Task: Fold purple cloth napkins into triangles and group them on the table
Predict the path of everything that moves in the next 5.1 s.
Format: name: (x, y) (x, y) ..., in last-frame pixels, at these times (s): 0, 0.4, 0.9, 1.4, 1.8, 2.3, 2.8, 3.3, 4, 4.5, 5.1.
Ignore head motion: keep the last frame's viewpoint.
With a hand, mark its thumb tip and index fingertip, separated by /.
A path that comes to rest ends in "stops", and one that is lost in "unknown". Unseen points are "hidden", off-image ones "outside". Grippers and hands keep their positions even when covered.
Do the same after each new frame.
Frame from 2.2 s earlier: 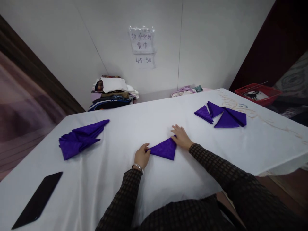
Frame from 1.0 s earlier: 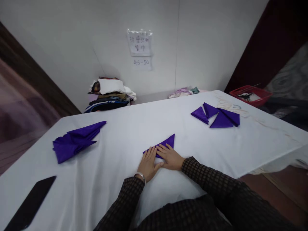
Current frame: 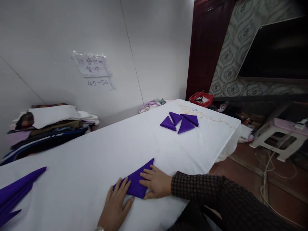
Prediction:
purple cloth napkin: (137, 180) (137, 180) (139, 180) (139, 178) (141, 178) (143, 179) (140, 183) (140, 183) (164, 137) (165, 134) (165, 134)
right hand: (145, 198)/(139, 182) (145, 199)/(139, 182) (148, 190)/(140, 179) (150, 164)/(146, 157) (150, 160)/(149, 156) (152, 164)/(153, 163) (142, 182)/(138, 174) (146, 175)/(147, 172) (171, 137)/(172, 136) (172, 134)/(172, 131) (173, 141)/(169, 139)

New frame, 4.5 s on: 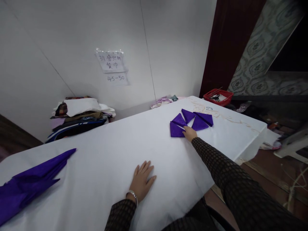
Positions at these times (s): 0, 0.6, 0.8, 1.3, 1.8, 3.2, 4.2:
purple cloth napkin: (22, 194) (22, 194) (22, 194) (22, 194) (22, 194) outside (115, 191)
left hand: (154, 177)/(154, 167) (153, 176)/(154, 167) (153, 176)/(153, 167) (153, 176)/(153, 167) (129, 179)/(131, 172) (10, 211)/outside (153, 188)/(154, 186)
right hand: (183, 131)/(183, 128) (183, 138)/(180, 136) (185, 137)/(181, 135) (183, 138)/(179, 136) (151, 174)/(146, 172) (140, 199)/(130, 197) (148, 169)/(145, 162)

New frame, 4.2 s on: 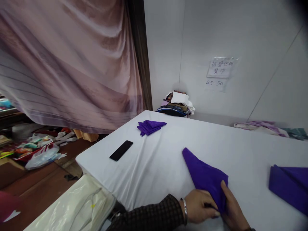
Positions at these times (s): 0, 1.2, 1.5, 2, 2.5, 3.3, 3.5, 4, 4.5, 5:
purple cloth napkin: (208, 178) (221, 174) (220, 175) (227, 180) (219, 177) (206, 189) (208, 197) (205, 201) (206, 188) (202, 168)
left hand: (219, 211)/(219, 209) (201, 179)/(200, 177) (202, 178)/(199, 177) (182, 159)/(181, 157) (184, 133)/(181, 133) (181, 183)/(180, 185) (182, 177)/(180, 181) (185, 162)/(182, 166) (175, 146)/(181, 143) (178, 121)/(178, 122)
right hand: (218, 186)/(214, 175) (213, 180)/(209, 173) (216, 176)/(213, 175) (262, 194)/(259, 187) (267, 159)/(262, 152) (227, 206)/(221, 208) (218, 208)/(215, 201) (210, 208)/(208, 185) (263, 171)/(253, 164) (244, 133)/(244, 134)

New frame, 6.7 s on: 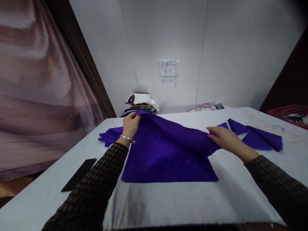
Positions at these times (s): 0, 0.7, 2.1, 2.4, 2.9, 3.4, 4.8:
purple cloth napkin: (167, 150) (182, 149) (170, 161) (170, 164) (171, 154) stops
right hand: (205, 135)/(203, 130) (185, 106)/(182, 106) (227, 175)/(222, 177) (214, 159)/(211, 161) (196, 136)/(196, 138) (194, 134)/(195, 136) (198, 165)/(197, 154)

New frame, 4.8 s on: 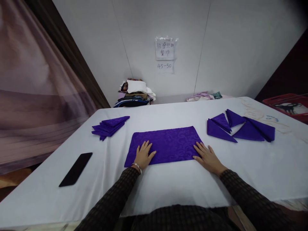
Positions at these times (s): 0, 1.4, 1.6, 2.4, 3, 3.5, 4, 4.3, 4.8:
left hand: (155, 152)/(152, 144) (143, 160)/(144, 152) (145, 159)/(143, 150) (146, 143)/(141, 137) (146, 142)/(140, 137) (150, 145)/(146, 138) (162, 155)/(158, 146) (161, 155)/(158, 146) (149, 151)/(144, 143)
right hand: (194, 156)/(193, 145) (187, 135)/(189, 129) (188, 134)/(190, 128) (174, 147)/(175, 138) (180, 144)/(181, 136) (173, 147)/(174, 138) (177, 157)/(179, 145) (192, 154)/(194, 144) (195, 139)/(196, 132)

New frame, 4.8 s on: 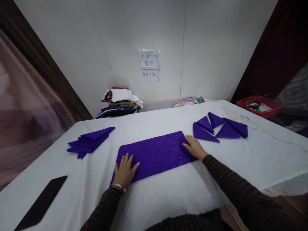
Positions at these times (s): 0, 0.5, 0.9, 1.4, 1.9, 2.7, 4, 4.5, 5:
left hand: (137, 164)/(132, 155) (131, 158)/(127, 151) (131, 158)/(126, 151) (128, 159)/(132, 154) (146, 166)/(145, 156) (147, 165)/(145, 156) unknown
right hand: (184, 144)/(184, 137) (181, 132)/(182, 133) (181, 132)/(182, 134) (159, 156)/(158, 146) (164, 165)/(165, 152) (155, 169)/(155, 155) (181, 159)/(181, 149) (182, 160)/(182, 150) (184, 161)/(182, 151)

